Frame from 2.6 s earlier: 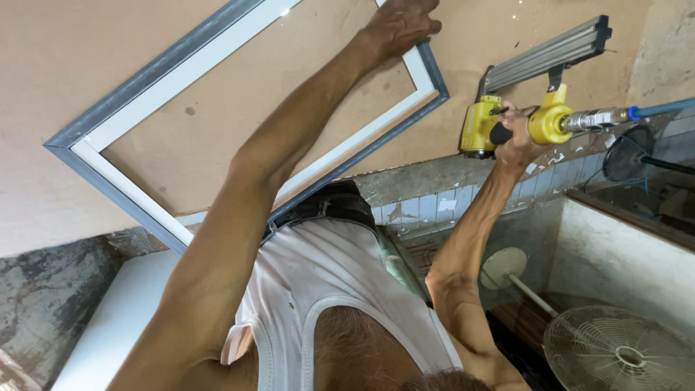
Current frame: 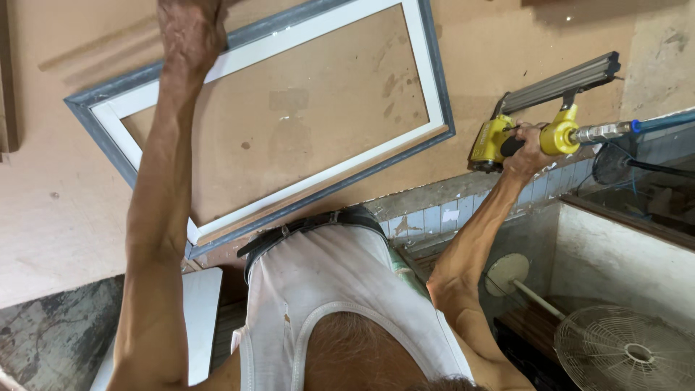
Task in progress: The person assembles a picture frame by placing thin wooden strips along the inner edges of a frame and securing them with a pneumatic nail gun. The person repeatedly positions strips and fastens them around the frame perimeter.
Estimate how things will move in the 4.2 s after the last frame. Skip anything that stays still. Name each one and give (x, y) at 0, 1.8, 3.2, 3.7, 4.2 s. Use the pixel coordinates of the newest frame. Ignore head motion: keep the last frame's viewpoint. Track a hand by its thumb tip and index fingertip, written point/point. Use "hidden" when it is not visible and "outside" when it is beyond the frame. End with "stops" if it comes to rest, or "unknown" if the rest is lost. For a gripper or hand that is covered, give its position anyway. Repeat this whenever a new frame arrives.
yellow pneumatic nail gun: (532, 125) (522, 145) (523, 150) (513, 98) (453, 32)
long thin wooden strip: (141, 30) hidden hidden hidden (319, 9)
right hand: (530, 128)/(543, 125) (528, 136)/(534, 135) (528, 145)/(539, 141) (513, 110)/(529, 98) (461, 43)/(485, 7)

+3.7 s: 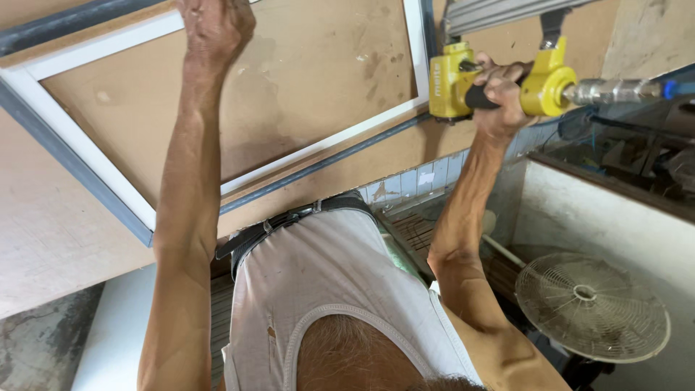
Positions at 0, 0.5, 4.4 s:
yellow pneumatic nail gun: (500, 74) outside (242, 51)
right hand: (499, 86)/(515, 74) (447, 8)/outside (248, 67)/(250, 48)

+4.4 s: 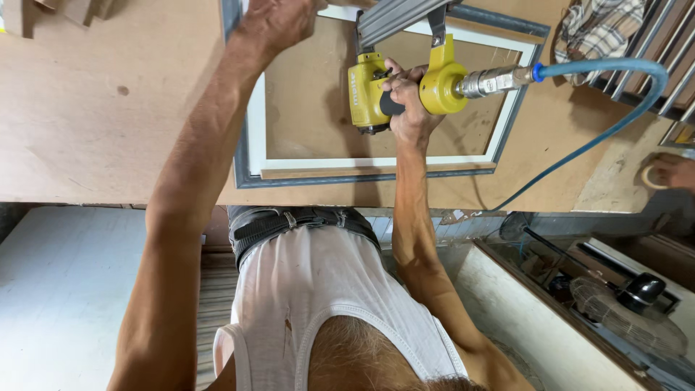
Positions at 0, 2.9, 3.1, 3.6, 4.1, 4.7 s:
yellow pneumatic nail gun: (407, 74) (427, 41) (373, 23) (349, 6) (343, 49) (332, 92)
short thin wooden strip: hidden (266, 76) (270, 90) (264, 97) (260, 94) (256, 101)
left hand: (312, 3)/(298, 8) (255, 71)/(245, 51) (255, 77)/(246, 52) (258, 81)/(243, 50) (266, 78)/(251, 60) (261, 126)/(247, 114)
right hand: (403, 86)/(415, 75) (438, 55)/(439, 41) (392, 34)/(395, 20) (378, 21)/(374, 4) (368, 65)/(371, 57) (361, 101)/(361, 94)

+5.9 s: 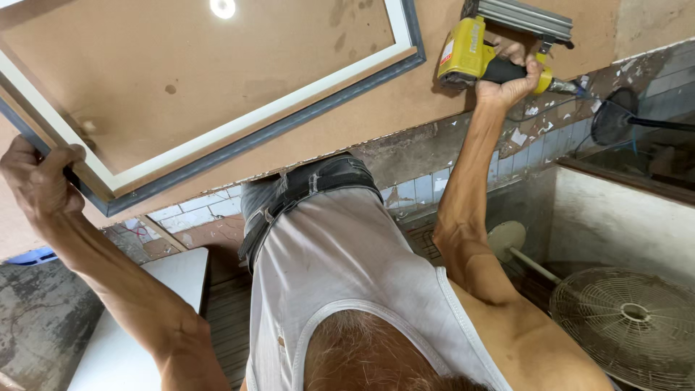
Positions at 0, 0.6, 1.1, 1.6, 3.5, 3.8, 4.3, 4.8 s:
yellow pneumatic nail gun: (500, 52) (487, 24) (487, 24) (487, 24) (487, 24) (487, 24) (496, 27) (492, 4)
grey and white picture frame: (206, 76) outside outside outside hidden hidden hidden hidden
grey and white picture frame: hidden hidden hidden hidden (173, 10) (205, 52) stops
short thin wooden strip: (38, 125) outside outside outside hidden hidden hidden hidden
left hand: (71, 160)/(62, 143) (52, 173)/outside outside outside (17, 126)/(15, 135) (46, 109)/(28, 109) unknown
right hand: (537, 54)/(531, 57) (322, 57)/(310, 23) outside outside (397, 45)/(411, 39) (441, 83)/(445, 82) (506, 44)/(509, 43) (504, 30)/(510, 36)

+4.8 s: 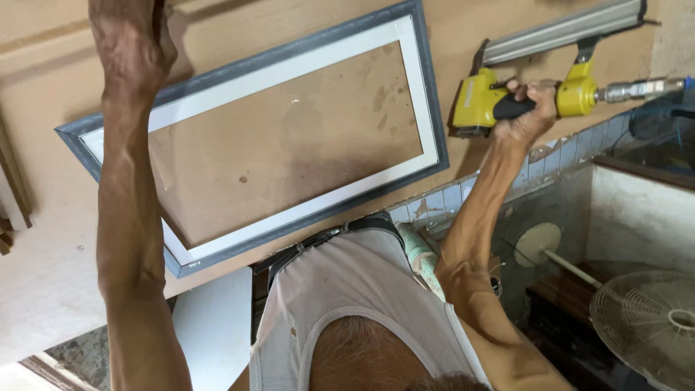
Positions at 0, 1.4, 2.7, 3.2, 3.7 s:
yellow pneumatic nail gun: (527, 87) (466, 91) (337, 114) (326, 113) (241, 140)
long thin wooden strip: hidden (232, 84) (287, 67) hidden hidden
right hand: (537, 88)/(543, 93) (478, 97)/(489, 82) (362, 122)/(368, 119) (357, 116)/(361, 105) (282, 139)/(283, 133)

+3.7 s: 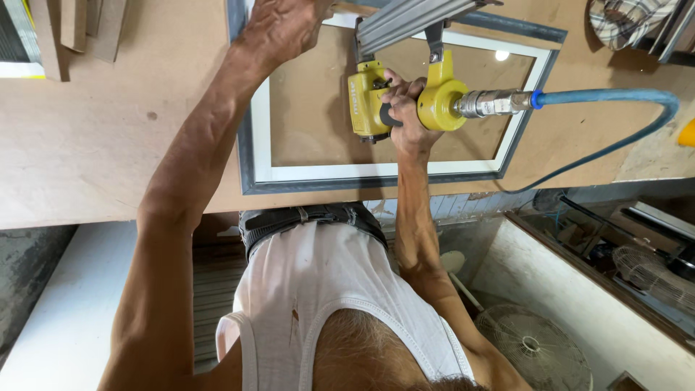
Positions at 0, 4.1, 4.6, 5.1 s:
yellow pneumatic nail gun: (404, 87) outside outside (347, 25)
right hand: (401, 101)/(412, 97) outside outside (372, 53)/(370, 42)

